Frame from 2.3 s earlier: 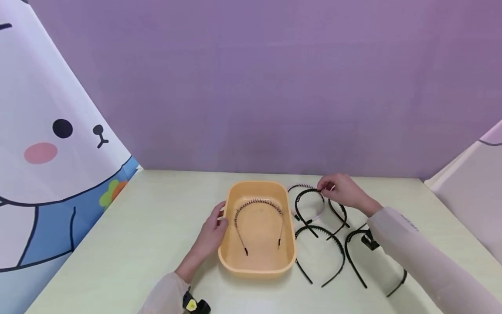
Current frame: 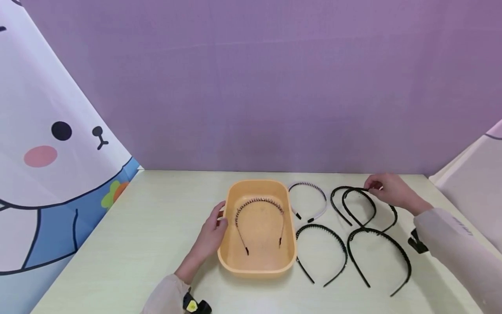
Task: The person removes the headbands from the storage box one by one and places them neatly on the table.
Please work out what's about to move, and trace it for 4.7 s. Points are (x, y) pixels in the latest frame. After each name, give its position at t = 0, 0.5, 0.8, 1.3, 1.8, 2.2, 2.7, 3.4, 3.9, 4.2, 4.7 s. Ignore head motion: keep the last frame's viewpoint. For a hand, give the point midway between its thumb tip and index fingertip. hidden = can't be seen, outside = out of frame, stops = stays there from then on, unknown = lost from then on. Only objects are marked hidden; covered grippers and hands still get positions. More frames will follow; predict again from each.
black plastic headband: (369, 208) (381, 210) (386, 209) (393, 208) (400, 210) (403, 210) (402, 208) (403, 212) stops
right hand: (367, 191) (378, 192) (383, 192) (390, 191) (397, 193) (400, 193) (401, 193) (403, 194) stops

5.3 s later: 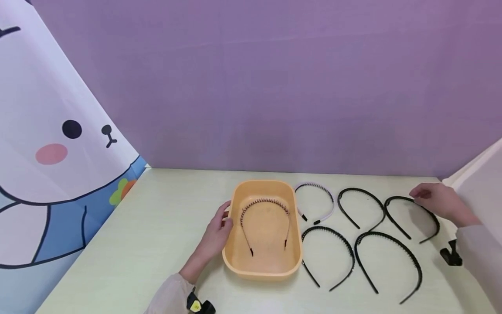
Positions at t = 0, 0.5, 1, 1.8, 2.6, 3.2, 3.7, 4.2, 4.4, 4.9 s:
right hand: (411, 198) (406, 205) (395, 206) (372, 206) (349, 205) (330, 203) (313, 201) (299, 200) (293, 198) (286, 197)

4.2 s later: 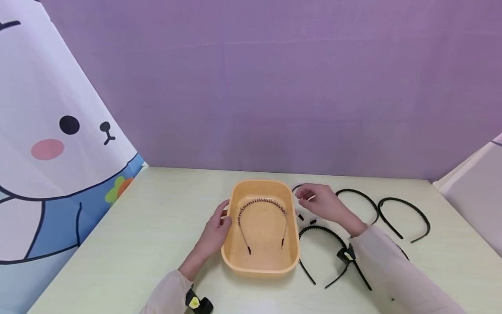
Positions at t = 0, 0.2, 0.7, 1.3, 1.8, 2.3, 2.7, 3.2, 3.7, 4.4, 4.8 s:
right hand: (297, 200) (291, 198) (284, 197) (273, 199) (268, 198) (266, 199) stops

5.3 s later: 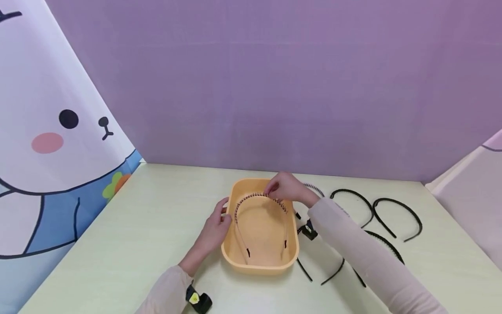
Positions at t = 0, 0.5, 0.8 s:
pale pink headband with black coil: (261, 220) (265, 214) (271, 214)
right hand: (266, 196) (271, 192) (276, 192)

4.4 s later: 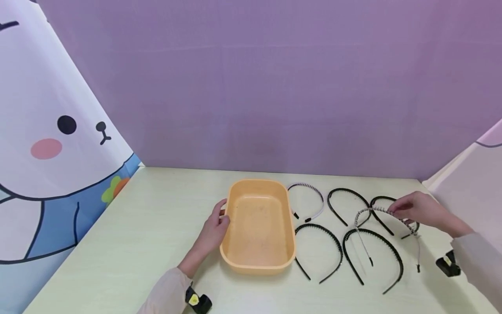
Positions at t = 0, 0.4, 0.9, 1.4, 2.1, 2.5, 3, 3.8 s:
pale pink headband with black coil: (387, 234) (404, 240) (423, 248) (431, 256) (442, 260) (441, 262) stops
right hand: (390, 215) (406, 220) (420, 227) (428, 235) (440, 240) stops

